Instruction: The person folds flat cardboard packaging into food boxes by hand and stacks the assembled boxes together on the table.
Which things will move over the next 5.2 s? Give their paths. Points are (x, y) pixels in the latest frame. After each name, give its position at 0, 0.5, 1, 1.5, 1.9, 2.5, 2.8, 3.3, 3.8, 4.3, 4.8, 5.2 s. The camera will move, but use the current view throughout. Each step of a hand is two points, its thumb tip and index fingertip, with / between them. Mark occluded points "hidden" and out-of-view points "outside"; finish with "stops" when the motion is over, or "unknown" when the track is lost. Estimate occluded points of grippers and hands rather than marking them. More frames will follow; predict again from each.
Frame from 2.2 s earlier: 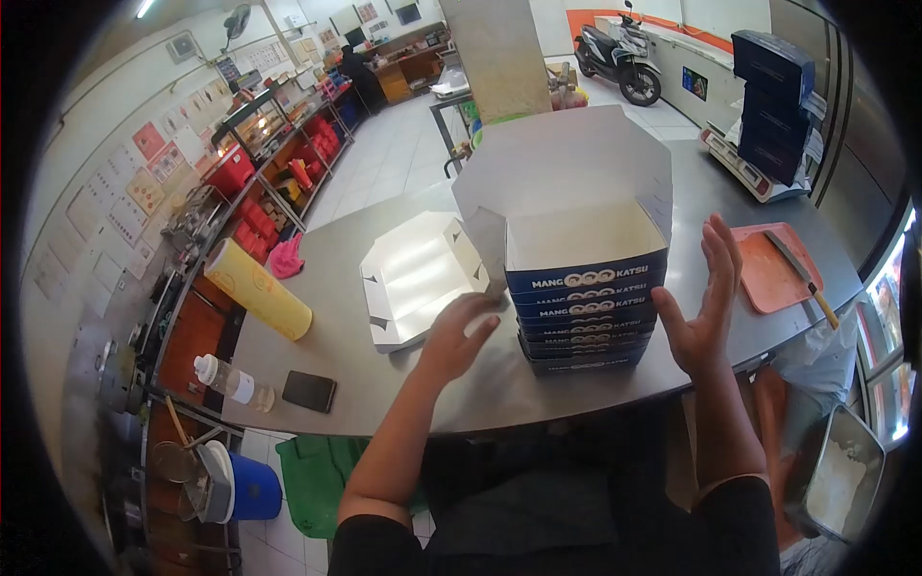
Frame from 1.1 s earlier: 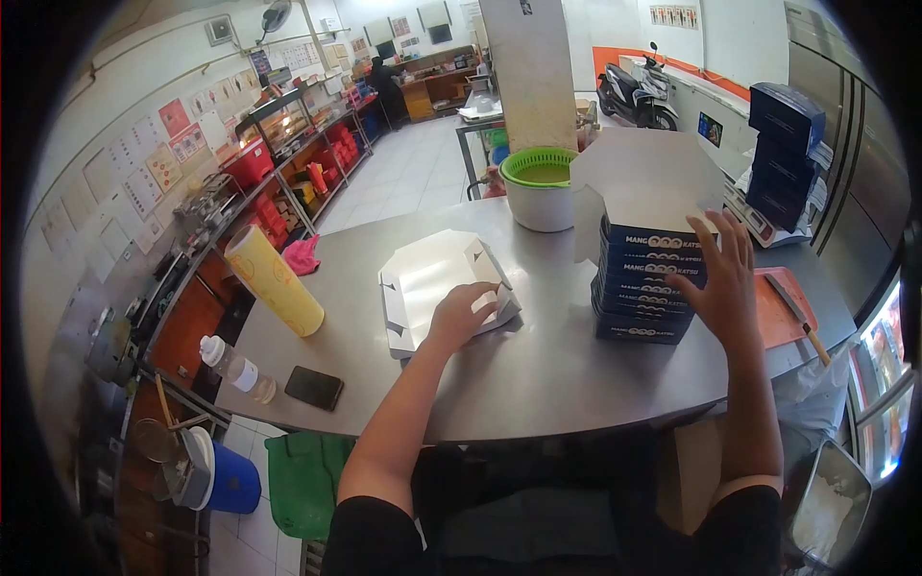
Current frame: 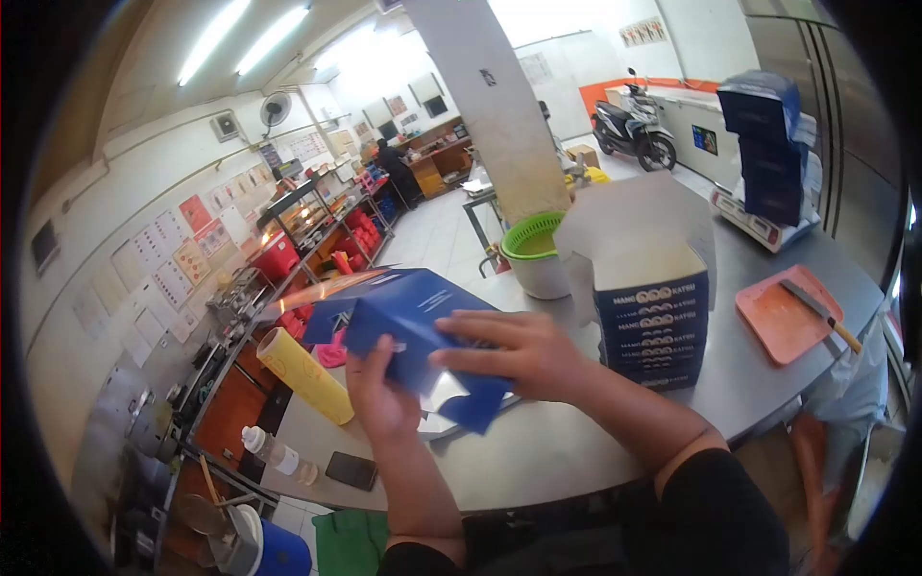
navy and orange cardboard food box: (403, 328) (423, 323) (417, 324) (453, 319) (475, 307) (451, 289) (487, 289) (501, 266) (504, 248) (491, 240) (387, 275) (461, 282)
left hand: (372, 338)/(371, 309) (442, 335)/(434, 314) (440, 327)/(420, 306) (464, 339)/(424, 300) (480, 348)/(455, 293) (502, 365)/(501, 357) (512, 385)/(505, 375) (485, 318)/(441, 294) (499, 325)/(509, 312) (443, 310)/(374, 282) (429, 353)/(399, 314) (522, 354)/(418, 275)
right hand: (476, 367)/(438, 349) (504, 334)/(488, 309) (493, 360)/(472, 323) (509, 360)/(501, 337) (513, 336)/(516, 318) (508, 311)/(490, 259) (514, 294)/(505, 258) (562, 242)/(564, 219) (520, 270)/(528, 256) (542, 268)/(541, 261) (511, 303)/(499, 269) (522, 353)/(487, 279)

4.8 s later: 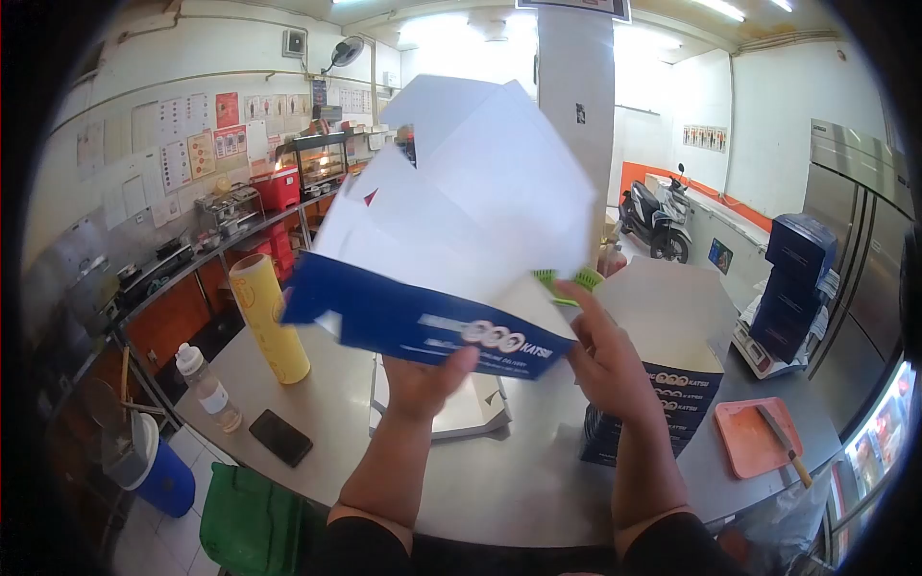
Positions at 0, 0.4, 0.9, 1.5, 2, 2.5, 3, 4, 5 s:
navy and orange cardboard food box: (454, 252) (557, 296) (546, 302) (582, 340) (573, 337) (578, 297) (579, 296) (557, 268) (594, 286)
left hand: (467, 357)/(448, 300) (552, 393)/(495, 267) (540, 365)/(524, 275) (554, 423)/(612, 373) (539, 400)/(574, 348) (563, 390)/(562, 373) (559, 374)/(523, 309) (549, 340)/(518, 308) (549, 359)/(557, 318)
right hand: (563, 337)/(560, 298) (607, 395)/(577, 305) (622, 381)/(609, 340) (678, 320)/(656, 336) (682, 356)/(634, 276) (570, 369)/(559, 357) (554, 391)/(554, 353) (573, 336)/(587, 332) (593, 367)/(599, 340)

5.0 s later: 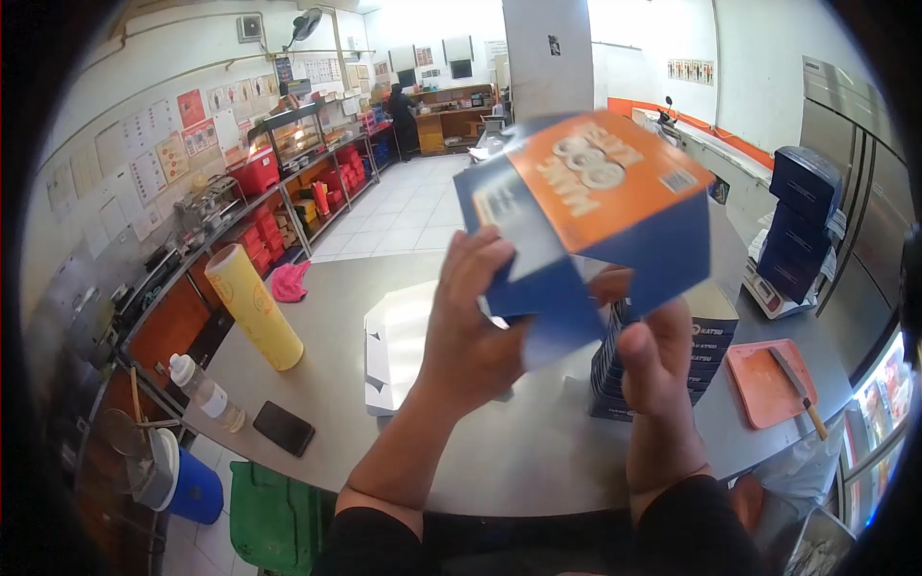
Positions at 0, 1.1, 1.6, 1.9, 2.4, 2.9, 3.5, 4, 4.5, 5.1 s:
stack of open navy food boxes: (691, 353) (691, 353) (691, 353) (691, 353) (691, 353) (691, 353) (697, 408) (683, 424) (667, 429) (654, 433)
navy and orange cardboard food box: (583, 230) (600, 323) (591, 305) (578, 301) (591, 253) (814, 262) (749, 290) (650, 309) (657, 312) (664, 318)
left hand: (540, 320)/(541, 273) (558, 441)/(585, 396) (558, 408)/(581, 368) (551, 404)/(577, 359) (568, 358)/(567, 342) (638, 343)/(646, 280) (664, 412)/(674, 387) (675, 426)/(686, 387) (660, 401)/(658, 390) (651, 393)/(646, 381)
right hand: (589, 336)/(594, 299) (605, 333)/(628, 337) (596, 308)/(615, 323) (584, 303)/(601, 315) (538, 358)/(562, 289) (773, 330)/(804, 248) (743, 324)/(738, 258) (640, 356)/(651, 318) (631, 347)/(648, 329) (652, 386)/(652, 348)

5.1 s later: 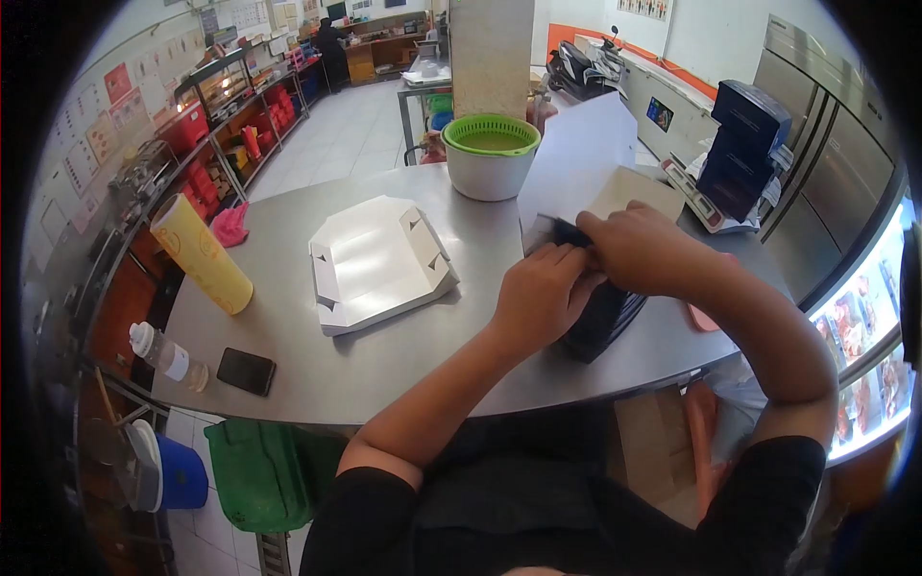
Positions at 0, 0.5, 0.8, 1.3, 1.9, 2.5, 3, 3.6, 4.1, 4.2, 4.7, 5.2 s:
stack of open navy food boxes: (602, 310) (604, 296) (608, 305) (611, 307) (604, 305) (609, 301) (600, 294) (636, 263) (646, 256) stops
navy and orange cardboard food box: (602, 209) (603, 209) (615, 219) (628, 227) (627, 230) (621, 226) (616, 218) (645, 193) (659, 187) stops
navy and orange cardboard food box: (379, 262) (379, 262) (379, 262) (379, 262) (379, 262) (379, 262) (381, 255) (370, 258) (365, 257) (364, 251) (388, 206) (389, 152)
left hand: (595, 277)/(589, 266) (572, 252)/(556, 223) (586, 255)/(572, 219) (589, 250)/(588, 239) (597, 254)/(583, 221) (594, 262)/(578, 211) (446, 281)/(434, 253) (445, 277)/(439, 259) (423, 264)/(415, 248) (412, 253)/(402, 236) (424, 311)/(369, 237) (368, 146)/(376, 130)
right hand: (595, 272)/(592, 237) (650, 189)/(642, 187) (669, 202)/(659, 204) (702, 220)/(665, 211) (707, 253)/(682, 218) (681, 251)/(693, 217) (649, 271)/(658, 241) (690, 237)/(692, 213) (667, 218)/(676, 187) (606, 255)/(609, 222) (434, 295)/(427, 222) (523, 222)/(526, 190)

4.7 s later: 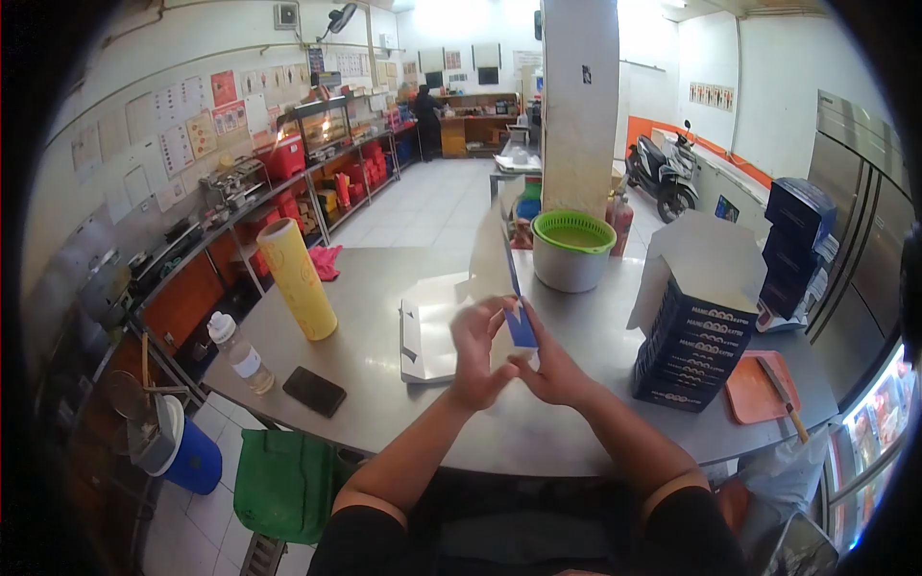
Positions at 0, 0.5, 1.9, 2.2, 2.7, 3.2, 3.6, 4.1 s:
navy and orange cardboard food box: (504, 281) (522, 246) (552, 254) (554, 255) (571, 253) (594, 249) (626, 247) (623, 236)
left hand: (514, 365)/(482, 302) (499, 233)/(504, 222) (560, 268)/(545, 237) (551, 267)/(537, 231) (572, 268)/(574, 234) (592, 335)/(597, 317) (584, 315)/(574, 280) (573, 280)/(582, 247)
right hand: (516, 360)/(522, 300) (599, 308)/(605, 284) (603, 317)/(600, 283) (588, 305)/(591, 276) (598, 290)/(607, 262) (626, 279)/(624, 239) (635, 254)/(644, 239) (666, 249)/(666, 237)

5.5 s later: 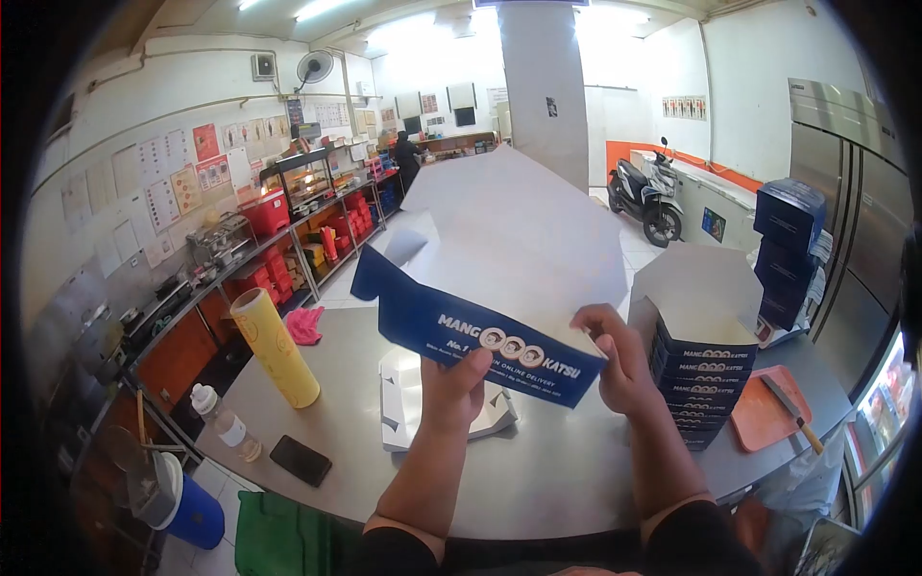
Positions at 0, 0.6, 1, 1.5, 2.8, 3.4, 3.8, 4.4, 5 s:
navy and orange cardboard food box: (497, 288) (609, 312) (611, 299) (604, 303) (612, 323) (600, 351) (611, 348) (611, 334) (644, 333)
left hand: (481, 355)/(457, 305) (580, 391)/(571, 366) (581, 387)/(585, 345) (579, 380)/(551, 307) (566, 406)/(591, 381) (567, 444)/(592, 397) (573, 447)/(593, 401) (570, 422)/(585, 386) (600, 429)/(600, 408)
right hand: (601, 331)/(578, 330) (573, 414)/(576, 352) (579, 384)/(581, 351) (581, 385)/(578, 357) (607, 338)/(611, 316) (594, 359)/(616, 360) (603, 361)/(605, 364) (598, 371)/(603, 372) (562, 451)/(583, 383)

